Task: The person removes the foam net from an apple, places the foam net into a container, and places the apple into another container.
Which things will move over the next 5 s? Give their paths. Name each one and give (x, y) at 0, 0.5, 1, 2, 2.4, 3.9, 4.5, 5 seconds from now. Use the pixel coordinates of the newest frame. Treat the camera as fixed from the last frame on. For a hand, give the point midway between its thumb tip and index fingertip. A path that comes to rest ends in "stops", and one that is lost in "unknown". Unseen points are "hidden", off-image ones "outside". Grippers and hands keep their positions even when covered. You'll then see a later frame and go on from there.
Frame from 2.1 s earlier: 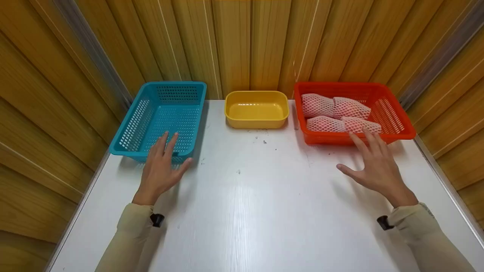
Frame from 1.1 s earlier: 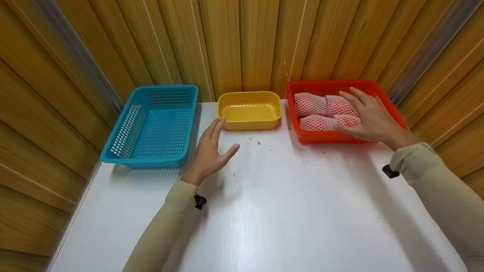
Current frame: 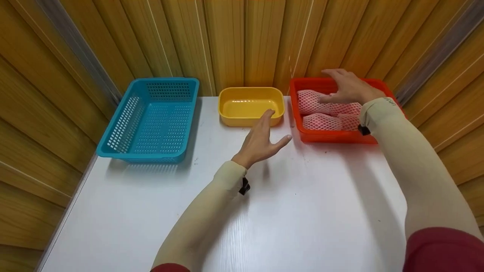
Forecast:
red apple: (311, 101) (311, 101) (311, 101) (311, 101) (306, 102) (306, 100) (309, 93) (310, 91)
white foam net: (313, 101) (313, 101) (313, 101) (313, 101) (306, 101) (305, 100) (307, 93) (309, 91)
left hand: (287, 125) (301, 128) (306, 128) (309, 125) stops
right hand: (324, 88) (316, 88) (312, 93) (305, 101) (304, 102) (303, 102) (305, 95) (307, 95)

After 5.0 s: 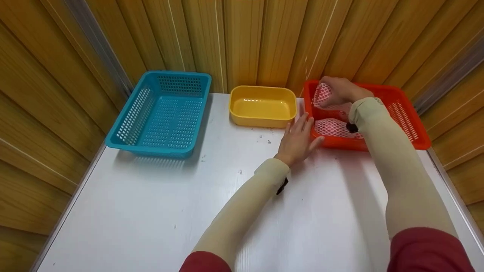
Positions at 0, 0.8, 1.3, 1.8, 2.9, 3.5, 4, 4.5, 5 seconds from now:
red apple: (324, 94) (328, 90) (323, 91) (313, 96) (289, 105) (275, 113) (267, 121) (264, 127) (261, 132)
white foam net: (324, 94) (328, 90) (322, 92) (312, 97) (289, 106) (274, 114) (267, 122) (263, 128) (261, 132)
left hand: (323, 130) (320, 128) (311, 129) (288, 131) (252, 130) (243, 130) (240, 130) stops
right hand: (321, 99) (326, 94) (320, 95) (310, 100) (286, 109) (272, 117) (265, 124) (262, 130) (259, 134)

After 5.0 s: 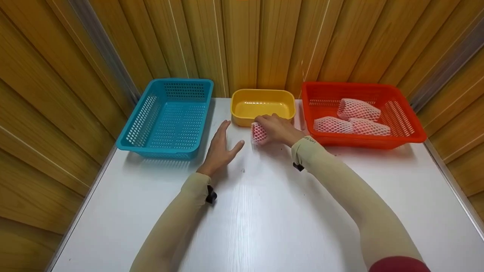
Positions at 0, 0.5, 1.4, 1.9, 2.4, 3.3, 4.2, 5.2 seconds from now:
white foam net: (261, 133) (261, 135) (260, 135) (260, 135) (261, 135) (263, 132) (266, 132) (274, 133)
right hand: (260, 135) (259, 137) (258, 138) (258, 138) (259, 138) (267, 135) (275, 137) (282, 141)

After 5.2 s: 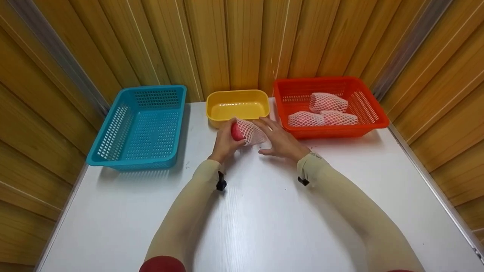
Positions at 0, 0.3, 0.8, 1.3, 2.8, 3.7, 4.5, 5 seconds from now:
red apple: (240, 131) (240, 131) (237, 133) (230, 135) (219, 142) stops
white foam net: (251, 132) (252, 132) (248, 132) (241, 135) (236, 125) (234, 93) (241, 97) (244, 102)
left hand: (245, 131) (244, 131) (242, 134) (237, 137) (226, 142) stops
right hand: (259, 139) (260, 139) (256, 136) (251, 134) (247, 121) (244, 98) (247, 101) (251, 108)

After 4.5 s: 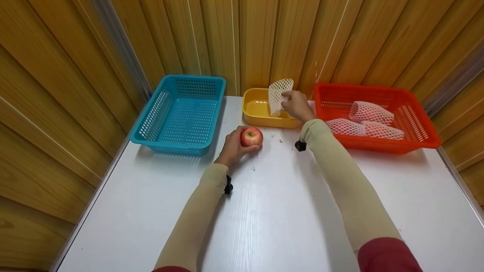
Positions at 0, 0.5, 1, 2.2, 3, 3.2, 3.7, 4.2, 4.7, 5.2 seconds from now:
red apple: (252, 138) (252, 138) (251, 138) (252, 138) (253, 138) (253, 137) (248, 123) (238, 109) (223, 96) (202, 92)
white foam net: (280, 96) (282, 101) (285, 104) stops
left hand: (259, 139) (258, 139) (259, 139) (258, 139) (262, 141) (261, 140) (257, 127) (249, 115) (233, 101) (212, 95)
right hand: (284, 101) (288, 109) (290, 114) (288, 109) (281, 109) (278, 111) (270, 114) (263, 116) (255, 118) (240, 119)

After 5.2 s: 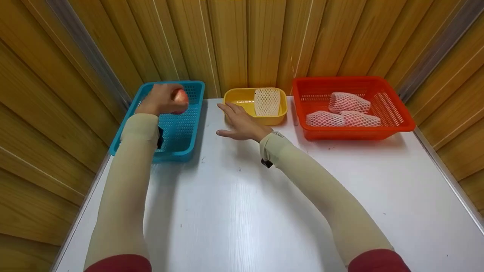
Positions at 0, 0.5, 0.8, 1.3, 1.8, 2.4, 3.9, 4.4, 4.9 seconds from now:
red apple: (179, 98) (167, 105) (165, 107) (164, 111) (162, 118) hidden hidden hidden (156, 140)
left hand: (190, 101) (177, 108) (174, 109) (173, 114) (170, 122) (166, 130) unknown
right hand: (221, 121) (205, 129) (195, 133) (190, 141) (190, 145) (190, 145) (190, 146) (189, 144) (201, 132)

